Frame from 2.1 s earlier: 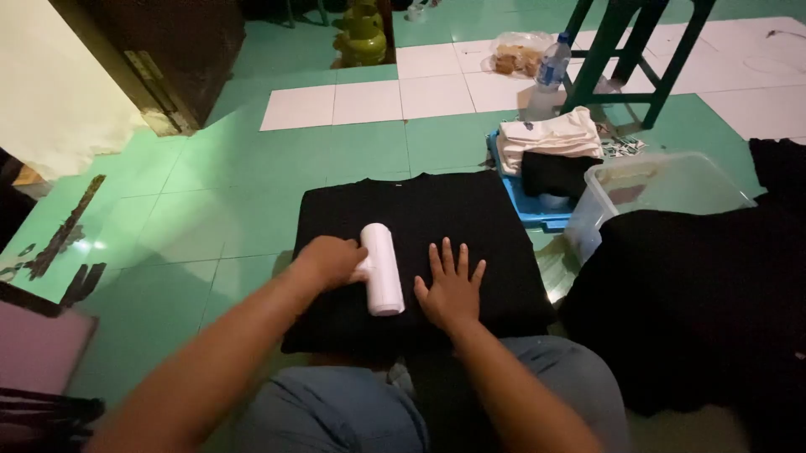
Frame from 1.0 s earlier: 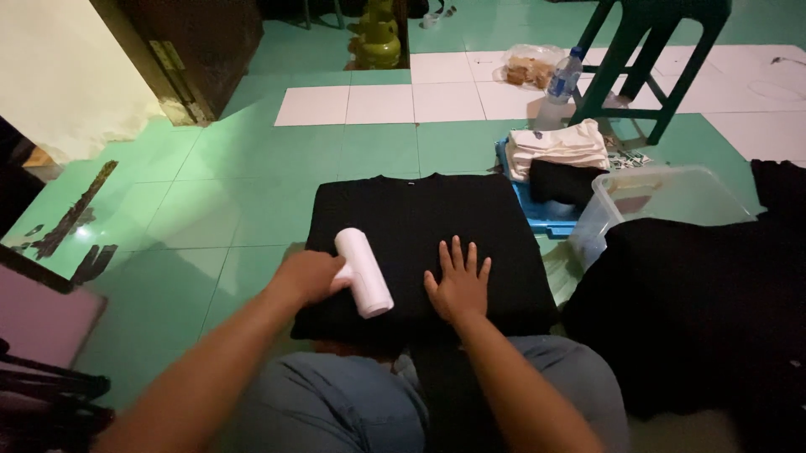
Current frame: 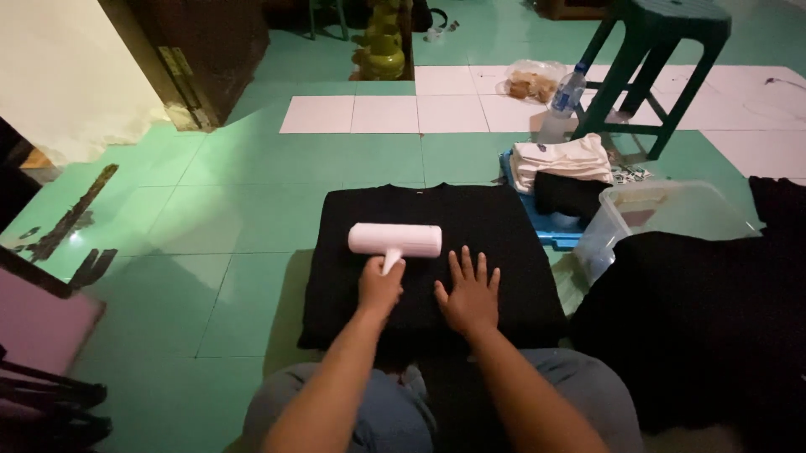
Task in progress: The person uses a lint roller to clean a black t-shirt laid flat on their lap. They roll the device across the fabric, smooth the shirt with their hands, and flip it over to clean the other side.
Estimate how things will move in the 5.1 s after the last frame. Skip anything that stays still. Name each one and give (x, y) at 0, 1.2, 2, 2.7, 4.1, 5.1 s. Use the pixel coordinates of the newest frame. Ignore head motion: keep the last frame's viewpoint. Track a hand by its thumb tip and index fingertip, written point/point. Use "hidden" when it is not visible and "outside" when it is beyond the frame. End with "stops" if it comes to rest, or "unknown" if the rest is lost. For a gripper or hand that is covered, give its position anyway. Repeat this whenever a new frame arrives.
white lint roller: (394, 243) (458, 235) (456, 274) (551, 266) (439, 265) (439, 265)
left hand: (404, 263)/(394, 264) (437, 310)/(432, 291) (373, 275)/(353, 256) (372, 274)/(353, 256) (315, 287)/(304, 288) (310, 289)/(303, 300)
right hand: (437, 283)/(452, 255) (465, 250)/(456, 260) (488, 251)/(488, 265) (587, 249)/(590, 259) (553, 287)/(556, 291) (558, 286)/(561, 287)

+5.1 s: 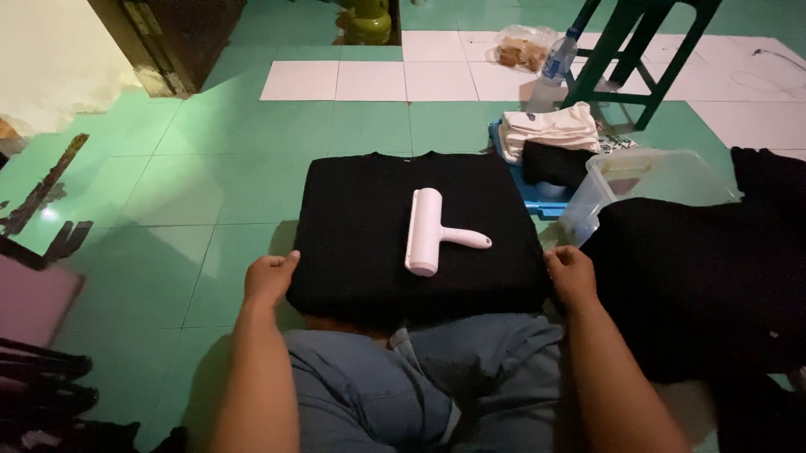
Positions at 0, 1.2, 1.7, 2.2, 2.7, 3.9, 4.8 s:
white lint roller: (428, 233) (428, 233) (429, 234) (442, 206) (508, 202) (478, 180) (486, 177)
left hand: (298, 257)/(291, 269) (281, 265)/(272, 273) (289, 264)/(282, 275) (290, 264)/(287, 275) (292, 267)/(285, 281) (294, 266)/(287, 284) (295, 261)/(280, 271)
right hand: (546, 252)/(548, 253) (540, 251)/(546, 251) (480, 251)/(478, 227) (461, 214)/(461, 201) (535, 194)/(532, 190) (503, 187)/(497, 167) (544, 259)/(548, 262)

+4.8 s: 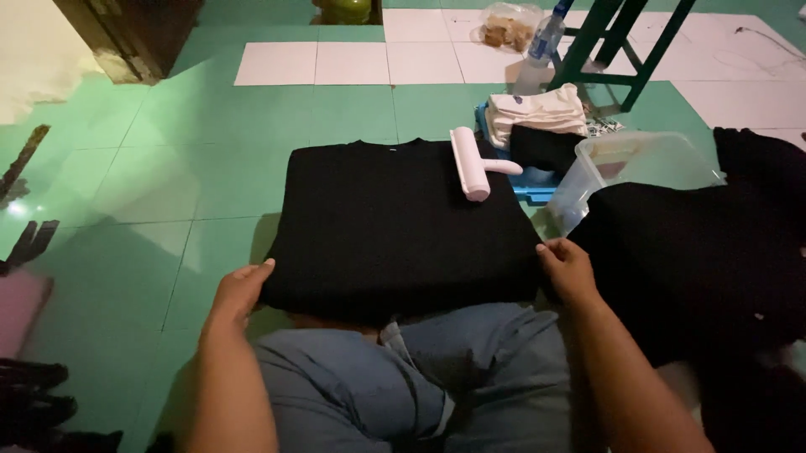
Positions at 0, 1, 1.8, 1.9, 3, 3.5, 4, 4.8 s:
white lint roller: (474, 164) (474, 164) (474, 164) (474, 164) (474, 164) (474, 164) (467, 156) (441, 255)
left hand: (277, 259)/(262, 269) (285, 280)/(263, 283) (256, 259)/(260, 266) (256, 263)/(260, 271) (244, 208)/(243, 216) (266, 217)/(264, 225) (270, 215)/(270, 222) (268, 215)/(271, 224)
right hand: (534, 248)/(537, 250) (512, 267)/(520, 271) (552, 243)/(545, 247) (552, 244)/(547, 247) (554, 195)/(551, 202) (522, 195)/(535, 191) (485, 154)/(490, 153) (524, 198)/(530, 190)

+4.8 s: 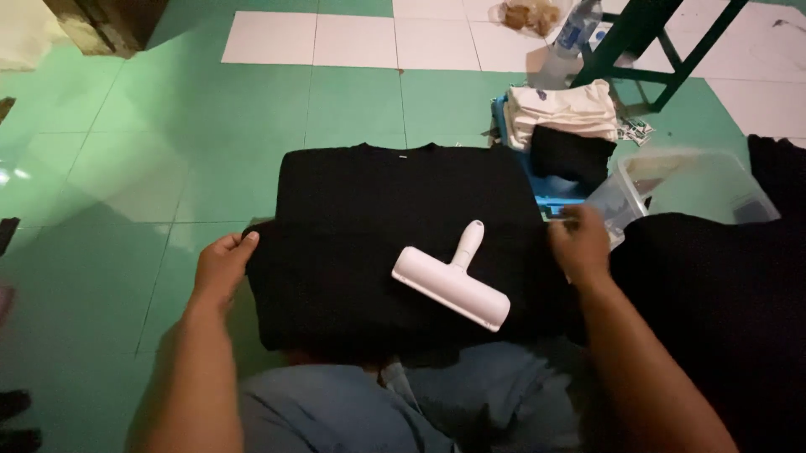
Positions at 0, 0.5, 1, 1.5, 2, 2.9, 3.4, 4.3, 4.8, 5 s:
white lint roller: (453, 284) (453, 284) (453, 284) (453, 284) (453, 284) (453, 284) (453, 284) (438, 196) (430, 233) (431, 232)
left hand: (254, 236)/(258, 245) (254, 237)/(257, 244) (251, 236)/(255, 245) (252, 233)/(255, 240) (256, 234)/(258, 243) (245, 136)/(236, 144) (251, 148)/(239, 159) (372, 228)/(354, 192) (309, 230)/(275, 208) (298, 245)/(261, 232)
right hand: (552, 225)/(559, 214) (550, 228)/(553, 234) (546, 229)/(551, 239) (562, 228)/(566, 221) (559, 224)/(560, 233) (547, 152)/(547, 156) (538, 149)/(537, 151) (454, 174)/(442, 158) (474, 262)/(471, 236) (534, 259)/(548, 245)

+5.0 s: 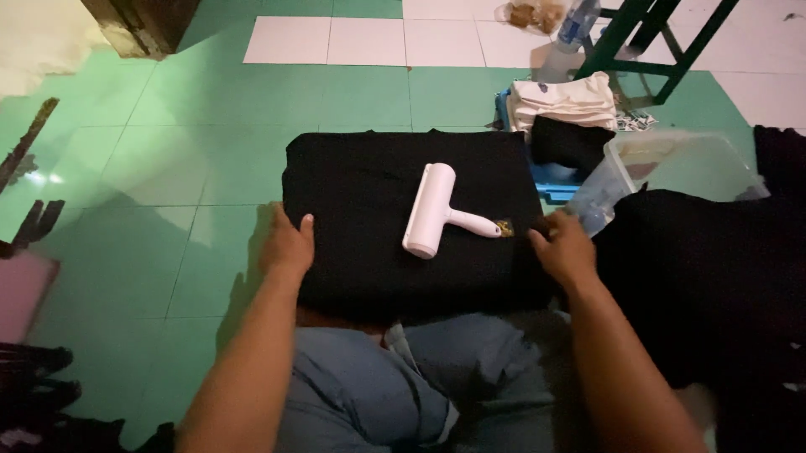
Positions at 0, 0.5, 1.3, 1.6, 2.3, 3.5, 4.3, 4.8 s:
white lint roller: (432, 211) (432, 211) (443, 216) (460, 227) (512, 229) (535, 219) (511, 198) (529, 192)
left hand: (309, 219)/(277, 208) (290, 237)/(282, 252) (376, 279)/(364, 235) (358, 282)/(352, 283) (366, 237)/(345, 208) stops
right hand: (527, 234)/(541, 222) (551, 260)/(561, 262) (481, 235)/(484, 216) (488, 206)/(488, 207) (533, 209)/(538, 207) (592, 201)/(580, 211) (556, 172)/(550, 186) (563, 161)/(561, 175)

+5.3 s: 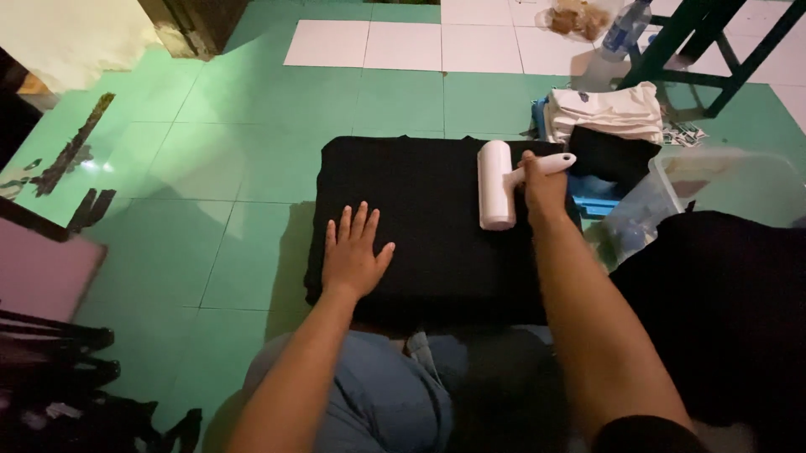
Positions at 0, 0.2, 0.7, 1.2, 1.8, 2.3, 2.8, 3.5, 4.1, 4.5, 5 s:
white lint roller: (499, 185) (544, 182) (529, 162) (561, 156) (566, 190) (490, 178) (562, 176) (585, 220) (550, 246) (615, 242) (546, 253)
right hand: (525, 153)/(524, 162) (571, 156)/(578, 164) (558, 133)/(564, 148) (579, 128)/(597, 127) (590, 164)/(604, 176) (513, 151)/(519, 166) (583, 150)/(593, 158) (617, 193)/(618, 204) (582, 225)/(586, 232) (658, 224)/(655, 230) (581, 228)/(578, 234)

